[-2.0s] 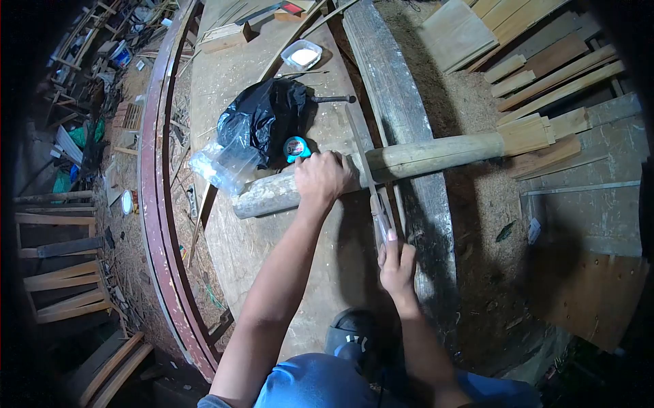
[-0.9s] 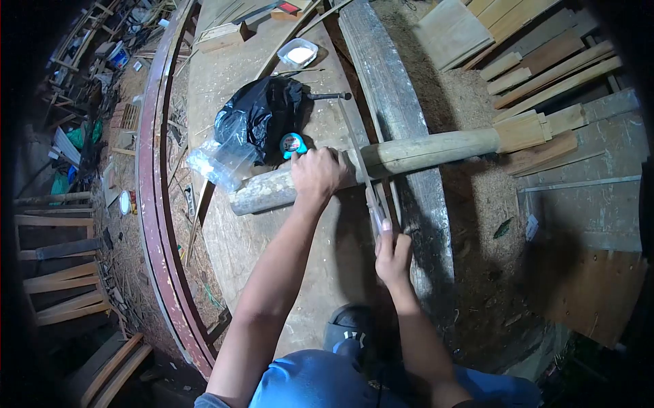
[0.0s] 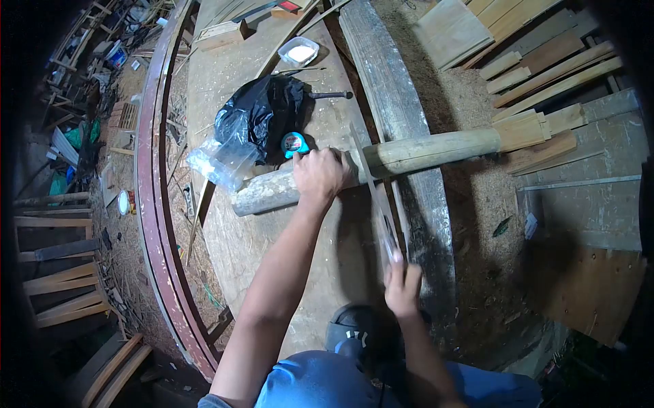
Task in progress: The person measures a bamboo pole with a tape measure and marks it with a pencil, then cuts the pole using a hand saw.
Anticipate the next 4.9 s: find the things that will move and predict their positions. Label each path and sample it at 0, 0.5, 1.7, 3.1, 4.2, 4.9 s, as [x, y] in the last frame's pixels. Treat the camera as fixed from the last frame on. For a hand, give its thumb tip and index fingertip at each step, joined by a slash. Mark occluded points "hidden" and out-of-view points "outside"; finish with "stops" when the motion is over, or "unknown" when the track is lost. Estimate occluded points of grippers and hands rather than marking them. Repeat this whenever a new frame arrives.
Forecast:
hand saw: [380, 210] [379, 210] [372, 189] [385, 221] [395, 205] [405, 204]
right hand: [393, 249]/[390, 275] [396, 248]/[389, 275] [388, 227]/[387, 257] [397, 259]/[390, 285] [405, 253]/[402, 275] [417, 250]/[414, 270]

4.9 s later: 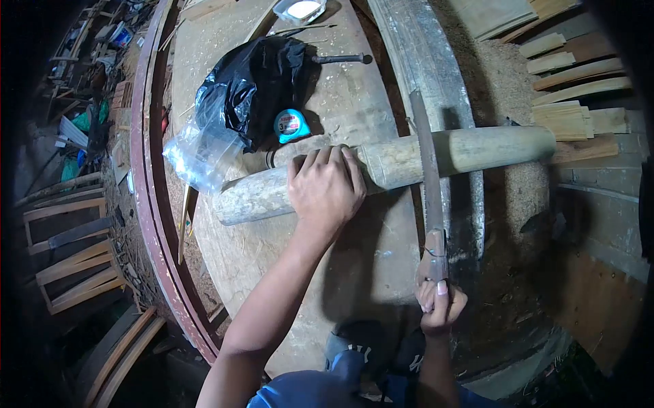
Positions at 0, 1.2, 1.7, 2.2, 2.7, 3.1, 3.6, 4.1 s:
hand saw: [434, 216] [402, 228] [401, 240] [398, 219] [390, 190] [394, 204] [404, 239] [394, 206]
right hand: [441, 281]/[433, 303] [419, 295]/[411, 319] [408, 301]/[407, 305] [400, 287]/[404, 291] [409, 262]/[397, 282] [400, 275]/[402, 284] [412, 301]/[403, 314] [400, 282]/[406, 283]

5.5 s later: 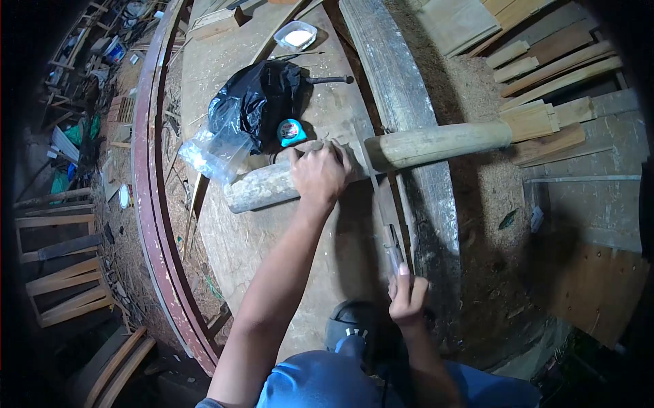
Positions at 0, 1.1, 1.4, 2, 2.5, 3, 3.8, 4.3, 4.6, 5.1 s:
hand saw: [386, 212] [383, 205] [374, 183] [373, 176] [380, 196] [386, 214] [379, 216] [381, 192] [388, 190] [381, 198]
right hand: [401, 266]/[394, 287] [397, 249]/[392, 273] [393, 227]/[390, 255] [391, 219]/[392, 256] [399, 240]/[395, 276] [405, 267]/[397, 289] [386, 271]/[387, 271] [400, 233]/[398, 266] [416, 227]/[417, 265] [386, 254]/[388, 271]

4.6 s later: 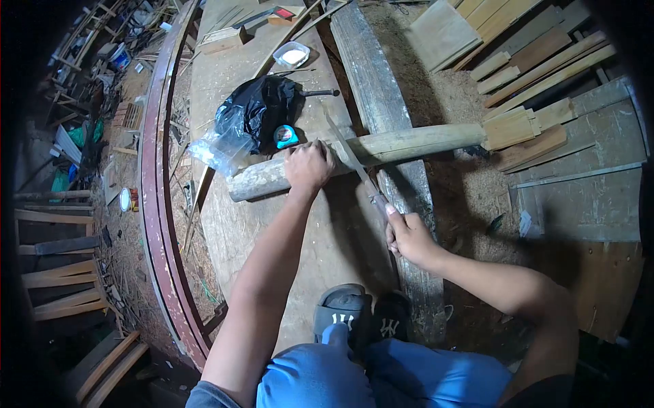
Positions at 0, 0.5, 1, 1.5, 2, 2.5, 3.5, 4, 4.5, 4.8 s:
thick bamboo pole: [362, 152] [360, 152] [362, 150] [359, 149] [359, 149] [361, 151] [359, 150] [351, 139] [360, 151] [359, 152]
left hand: [324, 141]/[318, 149] [324, 139]/[313, 152] [341, 169]/[319, 144] [326, 174]/[315, 147] [330, 174]/[313, 149] [329, 173]/[317, 146] [331, 172]/[317, 149] [331, 162]/[313, 145] [332, 169]/[320, 143] [332, 172]/[321, 146]
right hand: [387, 206]/[391, 241] [363, 232]/[367, 250] [362, 228]/[371, 244] [358, 226]/[371, 241] [368, 217]/[377, 237] [368, 231]/[376, 248] [375, 210]/[375, 238] [380, 215]/[380, 245] [380, 215]/[381, 246] [373, 197]/[371, 228]

